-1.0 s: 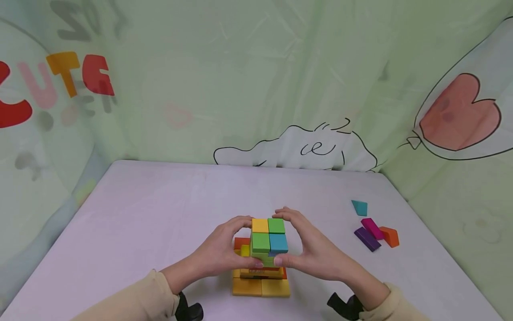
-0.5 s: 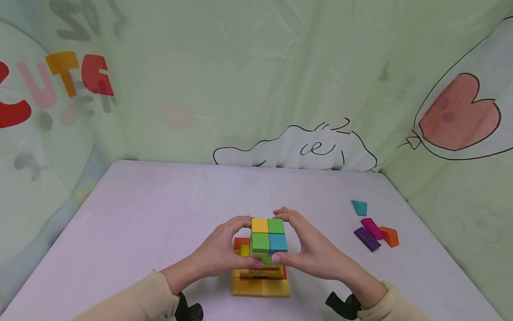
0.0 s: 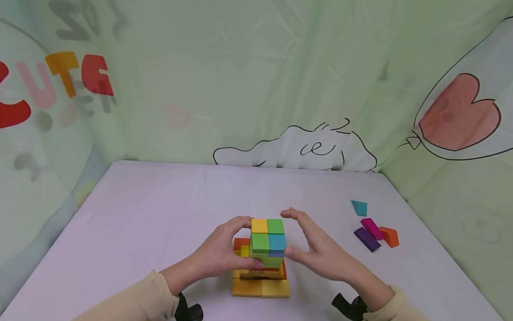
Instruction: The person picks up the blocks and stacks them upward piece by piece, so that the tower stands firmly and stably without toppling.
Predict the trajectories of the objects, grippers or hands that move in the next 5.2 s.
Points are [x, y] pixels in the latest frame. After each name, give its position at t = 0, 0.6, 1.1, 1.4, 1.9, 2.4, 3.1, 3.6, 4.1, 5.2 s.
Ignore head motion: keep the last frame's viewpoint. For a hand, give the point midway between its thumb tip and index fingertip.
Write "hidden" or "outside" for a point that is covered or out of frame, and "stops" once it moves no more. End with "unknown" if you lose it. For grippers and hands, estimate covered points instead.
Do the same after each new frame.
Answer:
purple rectangular block: [367, 239] [364, 236] [346, 246] [346, 246] [304, 211] [270, 220] stops
magenta rectangular block: [373, 229] [373, 229] [373, 229] [373, 229] [373, 229] [373, 229] [373, 229] [373, 229] [373, 229] [350, 241]
right hand: [292, 227] [380, 243] [363, 249] [365, 251] [324, 218] [291, 224] [290, 226] [303, 209] [373, 212] [368, 244]

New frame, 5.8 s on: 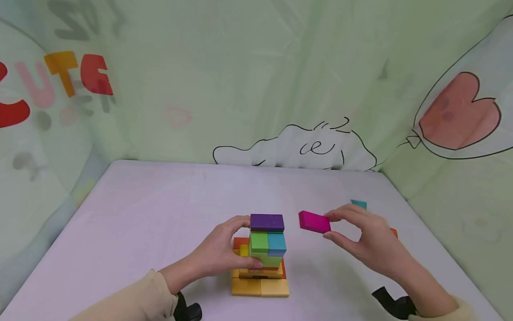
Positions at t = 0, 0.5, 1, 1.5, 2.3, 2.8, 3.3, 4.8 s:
magenta rectangular block: [314, 222] [268, 238] stops
teal triangular block: [360, 204] [360, 204] [360, 204] [360, 204] [360, 204] [357, 206] [356, 206] [282, 204]
right hand: [336, 229] [295, 241] [294, 242] [292, 240] [279, 233] [336, 188] [364, 207] [299, 205]

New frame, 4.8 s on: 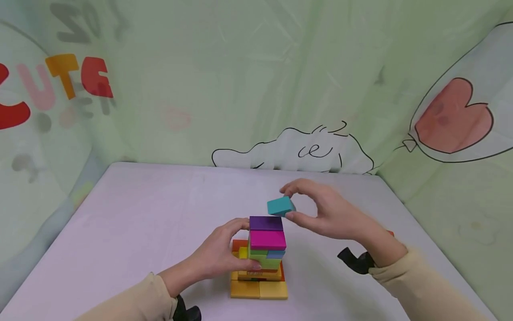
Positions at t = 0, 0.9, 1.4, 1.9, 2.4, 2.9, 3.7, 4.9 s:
teal triangular block: [281, 206] [265, 218] stops
orange triangular block: [391, 234] [391, 234] [391, 234] [391, 234] [385, 238] [363, 236] [277, 237] [268, 236]
right hand: [298, 207] [279, 219] [286, 211] [379, 205] [397, 235] [378, 236] [291, 239] [280, 227]

